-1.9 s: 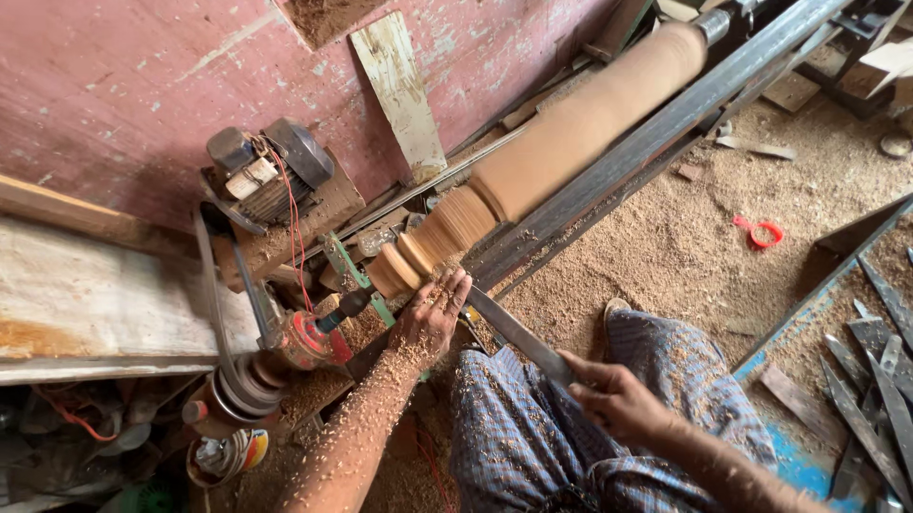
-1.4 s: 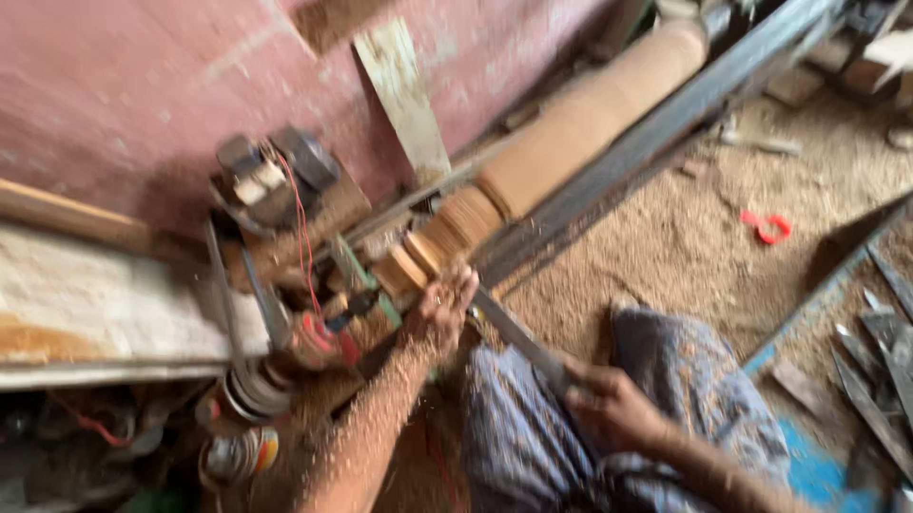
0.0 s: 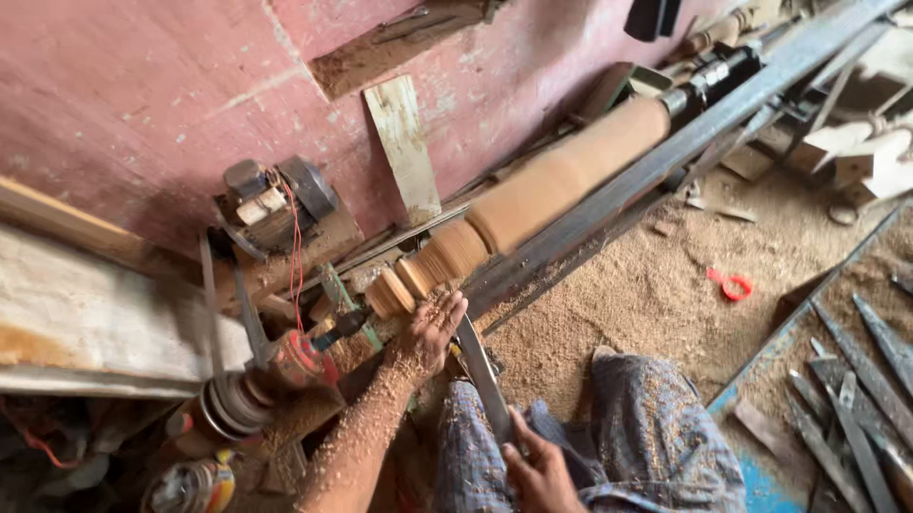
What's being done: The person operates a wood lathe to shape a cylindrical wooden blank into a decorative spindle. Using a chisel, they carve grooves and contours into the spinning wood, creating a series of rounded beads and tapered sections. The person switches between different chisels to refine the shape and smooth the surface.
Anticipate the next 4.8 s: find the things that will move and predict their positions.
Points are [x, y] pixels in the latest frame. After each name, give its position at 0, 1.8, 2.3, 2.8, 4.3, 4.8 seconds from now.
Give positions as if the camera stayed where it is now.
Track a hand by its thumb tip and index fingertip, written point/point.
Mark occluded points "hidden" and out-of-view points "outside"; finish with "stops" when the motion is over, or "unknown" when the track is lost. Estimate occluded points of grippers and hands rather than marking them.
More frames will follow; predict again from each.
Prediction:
long flat steel chisel: [485, 382] [500, 371] [499, 380] [516, 358] [535, 346] [502, 374]
left hand: [449, 322]/[461, 299] [435, 302]/[453, 276] [469, 321]/[483, 295] [415, 301]/[453, 285] [442, 296]/[468, 278] [463, 316]/[473, 292]
right hand: [503, 450]/[505, 410] [525, 441]/[527, 402] [513, 450]/[523, 411] [562, 417]/[550, 380] [587, 398]/[574, 365] [529, 440]/[530, 401]

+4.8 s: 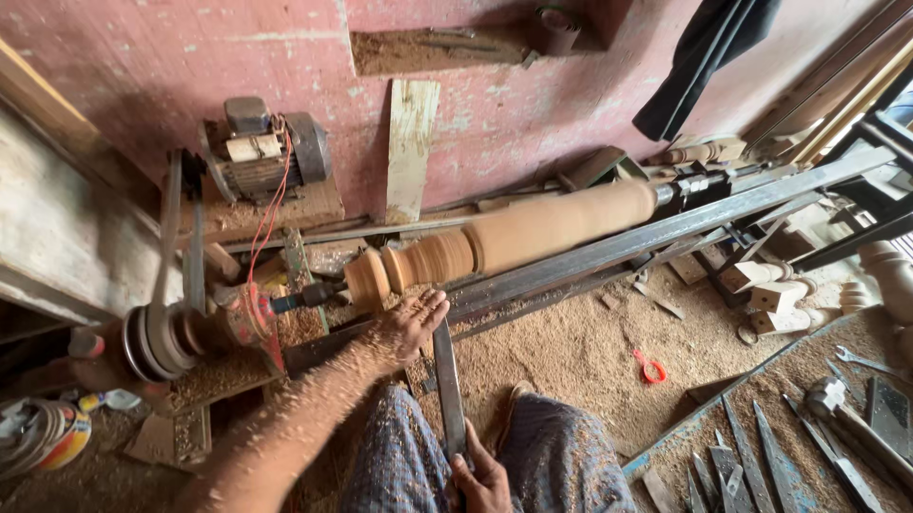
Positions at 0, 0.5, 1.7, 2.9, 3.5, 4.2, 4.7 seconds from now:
long flat steel chisel: [448, 388] [480, 374] [459, 388] [505, 382] [512, 374] [520, 376] [520, 371]
left hand: [426, 322]/[446, 300] [431, 321]/[443, 298] [432, 316]/[451, 294] [459, 346]/[481, 318] [464, 315]/[492, 294] [473, 320]/[495, 304] [471, 316]/[495, 301]
right hand: [457, 460]/[466, 422] [516, 437]/[508, 402] [474, 469]/[480, 432] [520, 452]/[525, 411] [528, 437]/[528, 402] [542, 449]/[546, 410] [551, 445]/[553, 405]

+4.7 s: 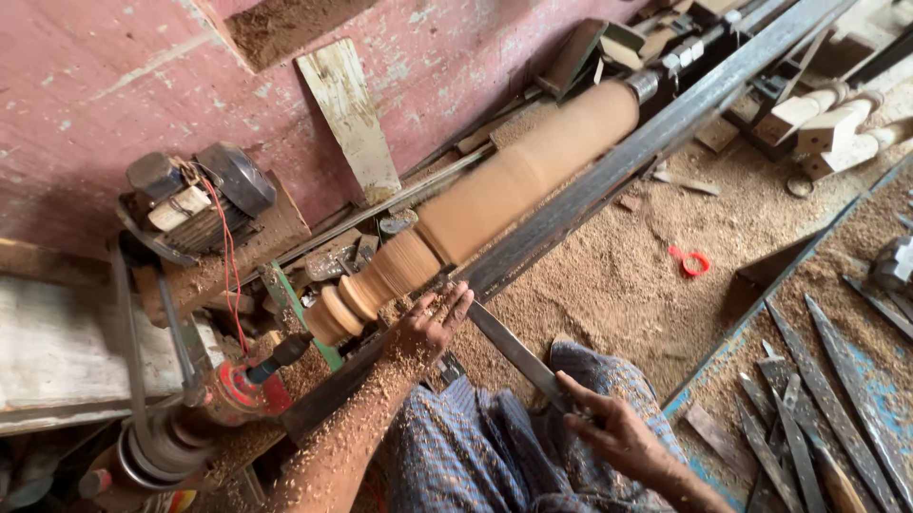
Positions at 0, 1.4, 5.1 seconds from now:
long flat steel chisel: [516, 355] [513, 325] [912, 398]
wooden-handled chisel: [816, 449] hidden [478, 367]
right hand: [568, 424]/[564, 375] [590, 384]/[570, 350] [500, 404]/[498, 354]

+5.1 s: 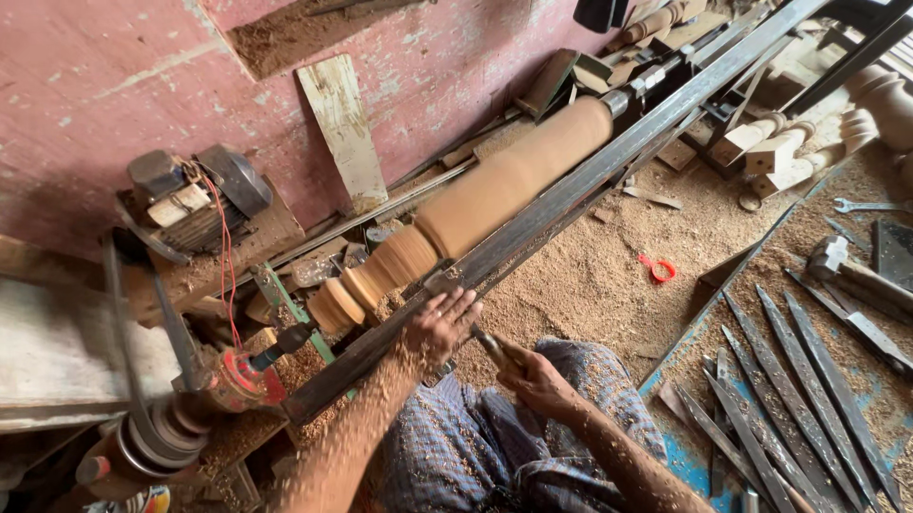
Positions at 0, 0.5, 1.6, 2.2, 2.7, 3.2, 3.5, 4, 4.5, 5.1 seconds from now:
wooden-handled chisel: [482, 338] [493, 323] [477, 333] [485, 324] [494, 314] [507, 303] [496, 310] [467, 337] [457, 354] [442, 364]
left hand: [450, 302]/[465, 285] [471, 303]/[489, 293] [453, 313]/[473, 305] [454, 306]/[476, 292] [450, 294]/[467, 266] [465, 295]/[483, 271] [458, 303]/[482, 286] [439, 323]/[464, 308] [441, 325]/[465, 313] [431, 337]/[447, 320]
right hand: [498, 378]/[496, 334] [507, 355]/[507, 321] [491, 368]/[489, 333] [499, 361]/[495, 323] [515, 343]/[505, 310] [531, 327]/[516, 296] [509, 347]/[495, 308] [481, 378]/[476, 334] [466, 395]/[469, 348] [453, 406]/[454, 360]

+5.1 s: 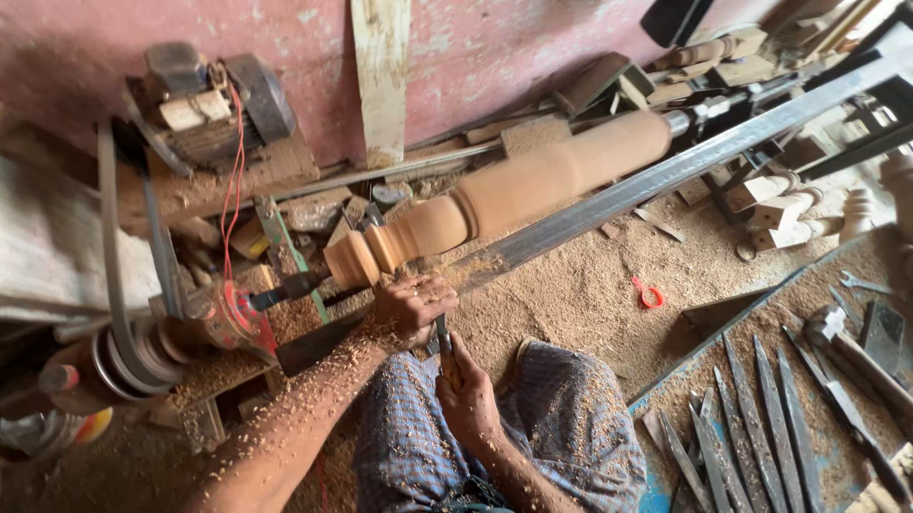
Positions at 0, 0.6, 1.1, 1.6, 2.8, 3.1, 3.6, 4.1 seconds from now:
wooden-handled chisel: [444, 342] [498, 341] [470, 322] [475, 325] [520, 294] [521, 286] [482, 311] [470, 327]
left hand: [436, 313]/[456, 299] [443, 235]/[416, 192] [449, 305]/[456, 273] [454, 297]/[459, 269] [490, 282]/[488, 260] [489, 276]/[491, 251] [465, 292]/[480, 271] [457, 287]/[478, 273]
right hand: [449, 386]/[456, 340] [504, 393]/[513, 344] [479, 359]/[487, 318] [480, 365]/[485, 321] [540, 329]/[526, 292] [544, 319]/[527, 279] [489, 347]/[494, 295] [469, 369]/[479, 319]

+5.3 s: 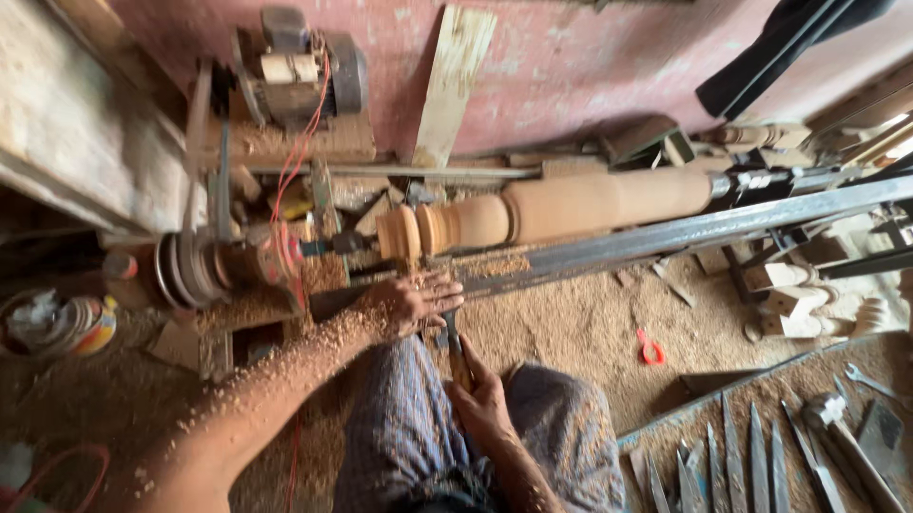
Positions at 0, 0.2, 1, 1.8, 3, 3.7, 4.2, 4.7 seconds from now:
wooden-handled chisel: [454, 342] [457, 341] [436, 345] [456, 334] [417, 344] [406, 355] [404, 351] [398, 351]
left hand: [409, 324]/[449, 303] [396, 309]/[438, 290] [414, 314]/[432, 293] [426, 316]/[440, 295] [401, 326]/[413, 298] [385, 322]/[403, 302] [383, 317]/[396, 302] [389, 316]/[390, 302]
right hand: [451, 387]/[464, 340] [454, 382]/[466, 334] [434, 391]/[449, 337] [465, 378]/[464, 332] [427, 388]/[434, 345] [410, 401]/[422, 347] [403, 406]/[419, 346] [395, 406]/[412, 344]

